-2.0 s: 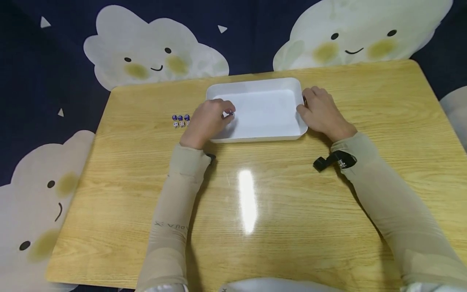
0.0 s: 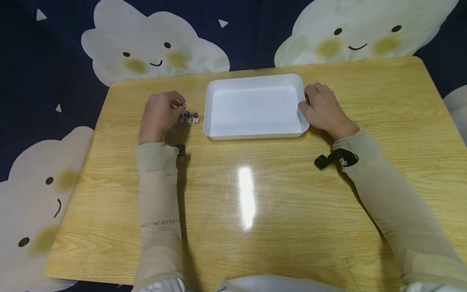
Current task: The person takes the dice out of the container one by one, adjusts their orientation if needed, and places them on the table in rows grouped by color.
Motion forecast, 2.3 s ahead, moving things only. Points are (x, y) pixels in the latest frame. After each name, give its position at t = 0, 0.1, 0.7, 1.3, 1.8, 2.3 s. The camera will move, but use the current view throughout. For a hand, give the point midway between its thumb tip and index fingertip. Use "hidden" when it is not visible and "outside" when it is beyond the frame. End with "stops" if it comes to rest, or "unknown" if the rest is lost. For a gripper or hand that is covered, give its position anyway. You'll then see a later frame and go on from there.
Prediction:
small white die: (179, 105) (176, 106) (169, 114) (169, 119) stops
left hand: (185, 105) (182, 106) (173, 113) (172, 120) (171, 120) (170, 107)

